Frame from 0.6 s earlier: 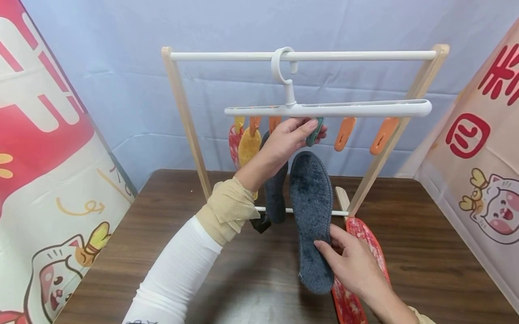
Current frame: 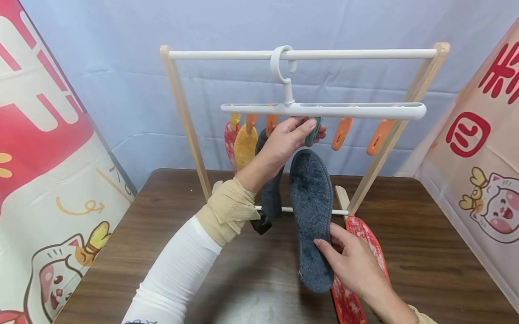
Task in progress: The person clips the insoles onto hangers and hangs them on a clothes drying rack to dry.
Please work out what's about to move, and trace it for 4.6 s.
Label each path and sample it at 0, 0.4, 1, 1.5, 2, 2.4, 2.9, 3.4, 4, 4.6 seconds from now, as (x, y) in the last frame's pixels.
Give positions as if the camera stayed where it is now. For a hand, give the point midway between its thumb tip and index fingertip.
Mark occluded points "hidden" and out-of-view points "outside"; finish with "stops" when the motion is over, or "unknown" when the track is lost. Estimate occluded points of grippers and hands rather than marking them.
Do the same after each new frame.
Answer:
dark gray insole: (313, 219) (314, 218) (313, 215) (314, 209) (312, 206) (311, 203) (308, 198) (305, 185) (305, 180) (302, 175)
right hand: (319, 235) (320, 235) (319, 231) (319, 224) (316, 221) (314, 223) (309, 220) (319, 219) (321, 225) (322, 233)

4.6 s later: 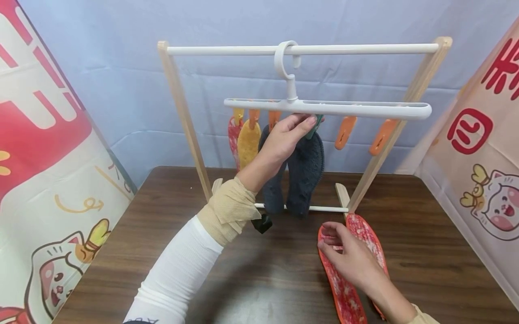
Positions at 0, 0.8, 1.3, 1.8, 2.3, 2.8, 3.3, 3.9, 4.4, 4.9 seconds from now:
red patterned insole with orange trim: (338, 283) (338, 283) (338, 283) (338, 283) (338, 283) (338, 283) (338, 283) (338, 283) (338, 283) (327, 268)
left hand: (322, 115) (311, 123) (300, 146) (302, 184) (313, 209) (320, 226) (323, 236) (323, 235) (322, 241) (324, 240)
right hand: (325, 233) (323, 238) (325, 241) (327, 245) (328, 250) (331, 255) (337, 263) (344, 271) (348, 273) (348, 278)

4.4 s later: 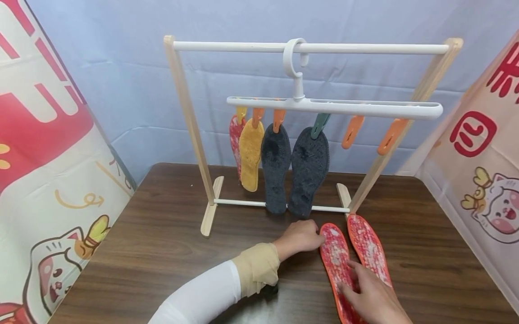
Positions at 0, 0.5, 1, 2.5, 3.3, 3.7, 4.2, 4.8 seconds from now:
left hand: (324, 240) (326, 240) (330, 244) (331, 240) (334, 235) (337, 231) (337, 228) (338, 222)
right hand: (349, 273) (349, 278) (349, 281) (346, 287) (346, 282) (346, 276) stops

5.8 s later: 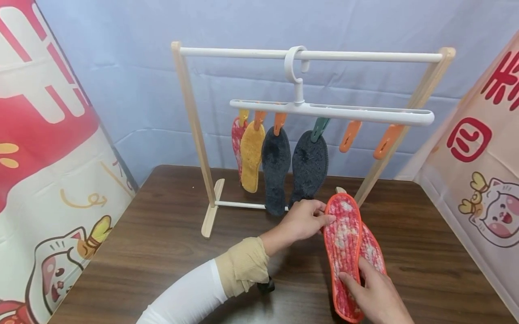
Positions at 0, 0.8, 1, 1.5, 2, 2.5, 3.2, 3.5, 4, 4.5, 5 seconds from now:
red patterned insole with orange trim: (345, 256) (345, 251) (345, 249) (345, 246) (346, 243) (347, 239) (347, 235) (348, 232) (348, 228) stops
left hand: (339, 215) (341, 208) (341, 208) (341, 205) (341, 201) (342, 198) (343, 193) (343, 190) (343, 173) (348, 151) (356, 134)
right hand: (348, 267) (347, 263) (348, 261) (347, 259) (347, 255) (347, 253) (347, 249) (348, 248) (347, 238) stops

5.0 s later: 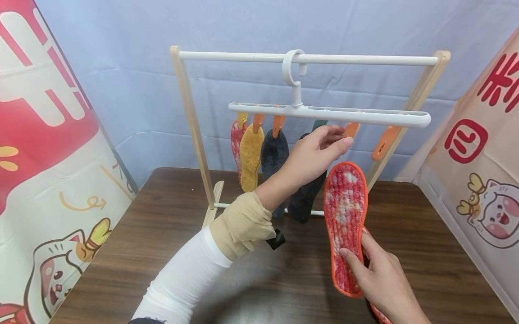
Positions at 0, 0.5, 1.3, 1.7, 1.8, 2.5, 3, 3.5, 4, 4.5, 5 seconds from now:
red patterned insole with orange trim: (346, 229) (346, 227) (346, 226) (347, 224) (347, 225) (344, 216) (343, 212) (339, 211) (335, 203) (336, 198) (335, 193)
left hand: (354, 136) (362, 130) (367, 130) (368, 132) (368, 132) (370, 135) (369, 134) (368, 135) (364, 134) stops
right hand: (346, 240) (346, 241) (346, 239) (345, 238) (345, 238) (344, 233) (342, 227) (337, 226) (336, 228) (344, 227) (351, 230)

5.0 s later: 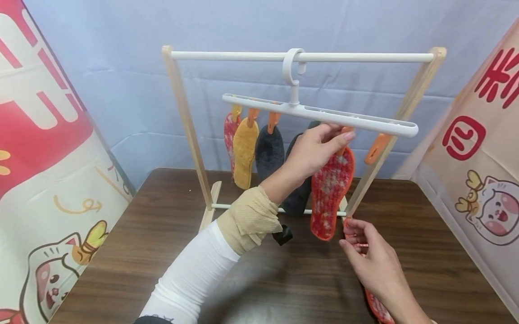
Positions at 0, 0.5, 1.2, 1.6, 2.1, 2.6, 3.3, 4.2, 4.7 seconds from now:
left hand: (358, 131) (351, 132) (344, 136) (336, 151) (330, 191) (338, 222) (352, 250) stops
right hand: (347, 228) (350, 232) (347, 236) (346, 239) (345, 242) (350, 247) (363, 256) (377, 265) (378, 268)

